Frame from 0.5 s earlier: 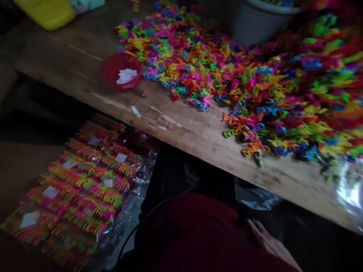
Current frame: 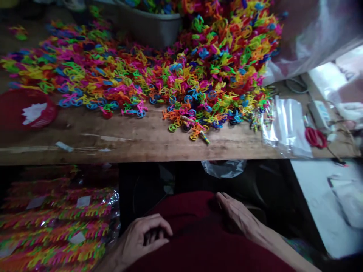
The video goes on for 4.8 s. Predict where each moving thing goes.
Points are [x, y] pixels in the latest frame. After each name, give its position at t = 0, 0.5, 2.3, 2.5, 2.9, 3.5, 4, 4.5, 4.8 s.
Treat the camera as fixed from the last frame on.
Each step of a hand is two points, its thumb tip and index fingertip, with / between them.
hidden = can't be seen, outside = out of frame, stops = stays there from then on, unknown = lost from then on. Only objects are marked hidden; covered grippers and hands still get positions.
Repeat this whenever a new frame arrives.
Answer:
black strap with buckle: hidden [171, 212] [195, 188] [195, 187] [183, 189] [184, 189] [186, 188] [150, 172] [146, 178]

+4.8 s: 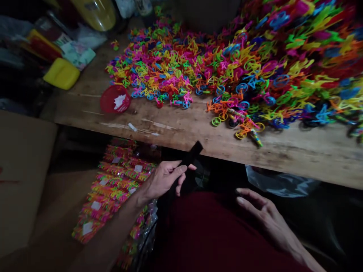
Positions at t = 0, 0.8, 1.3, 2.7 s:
black strap with buckle: [184, 166] [233, 182] [194, 172] [112, 191]
left hand: [189, 168]/[196, 170] [220, 174]/[224, 183] [206, 163]/[200, 165] [106, 161]/[98, 167]
right hand: [239, 199]/[237, 193] [254, 191]/[245, 187] [244, 196]/[239, 192] [242, 201]/[238, 195]

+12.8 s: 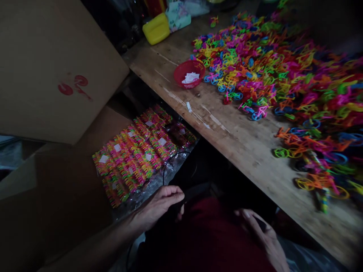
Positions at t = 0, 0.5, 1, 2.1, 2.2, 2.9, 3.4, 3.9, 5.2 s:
black strap with buckle: [190, 194] [208, 206] [249, 205] [252, 209] [251, 206] [206, 207] [194, 207] [184, 201] [167, 215]
left hand: [184, 192]/[183, 203] [211, 207]/[204, 215] [252, 207]/[245, 217] [256, 209]/[249, 216] [256, 212]/[248, 217] [196, 203]/[191, 216] [177, 212]/[178, 216] [176, 205]/[179, 207] [165, 230]/[162, 224]
right hand: [244, 215]/[238, 217] [246, 210]/[236, 209] [262, 214]/[247, 208] [272, 225]/[259, 216] [265, 222]/[252, 210] [251, 205]/[239, 199] [248, 202]/[236, 196] [240, 204]/[233, 196] [208, 215]/[208, 220]

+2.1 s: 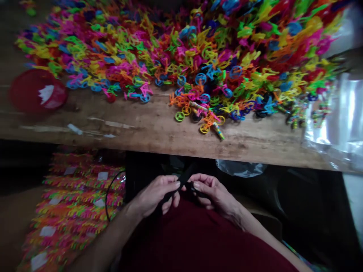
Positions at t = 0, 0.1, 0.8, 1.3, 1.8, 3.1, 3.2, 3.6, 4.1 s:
black strap with buckle: [183, 182] [181, 181] [149, 218] [136, 231] [129, 231] [111, 270] outside [83, 267] [133, 242]
left hand: [184, 181]/[187, 188] [184, 184]/[185, 191] [128, 230]/[134, 244] [104, 268]/[117, 263] [110, 254]/[123, 246] outside outside [94, 240]/[100, 244] [145, 221]/[144, 238]
right hand: [197, 184]/[191, 182] [192, 186]/[186, 182] [184, 179]/[181, 177] [181, 179]/[178, 177] [177, 185]/[178, 178] [150, 226]/[159, 225] [148, 229]/[159, 226] [145, 237]/[149, 232] [128, 266]/[128, 256]

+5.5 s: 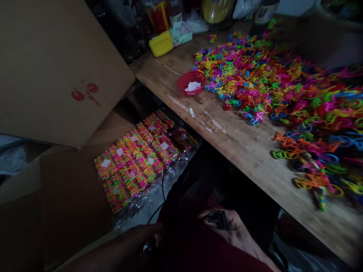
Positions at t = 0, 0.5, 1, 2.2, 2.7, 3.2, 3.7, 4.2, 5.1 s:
black strap with buckle: [216, 220] [215, 218] [204, 216] [208, 208] [202, 204] [220, 204] [228, 209] [230, 201] [240, 215]
right hand: [207, 227]/[202, 220] [208, 228]/[204, 221] [210, 221]/[207, 223] [218, 219]/[213, 204] [226, 219]/[218, 196] [231, 214]/[220, 200] [234, 221]/[223, 201] [274, 194]/[239, 184] [258, 227]/[242, 224]

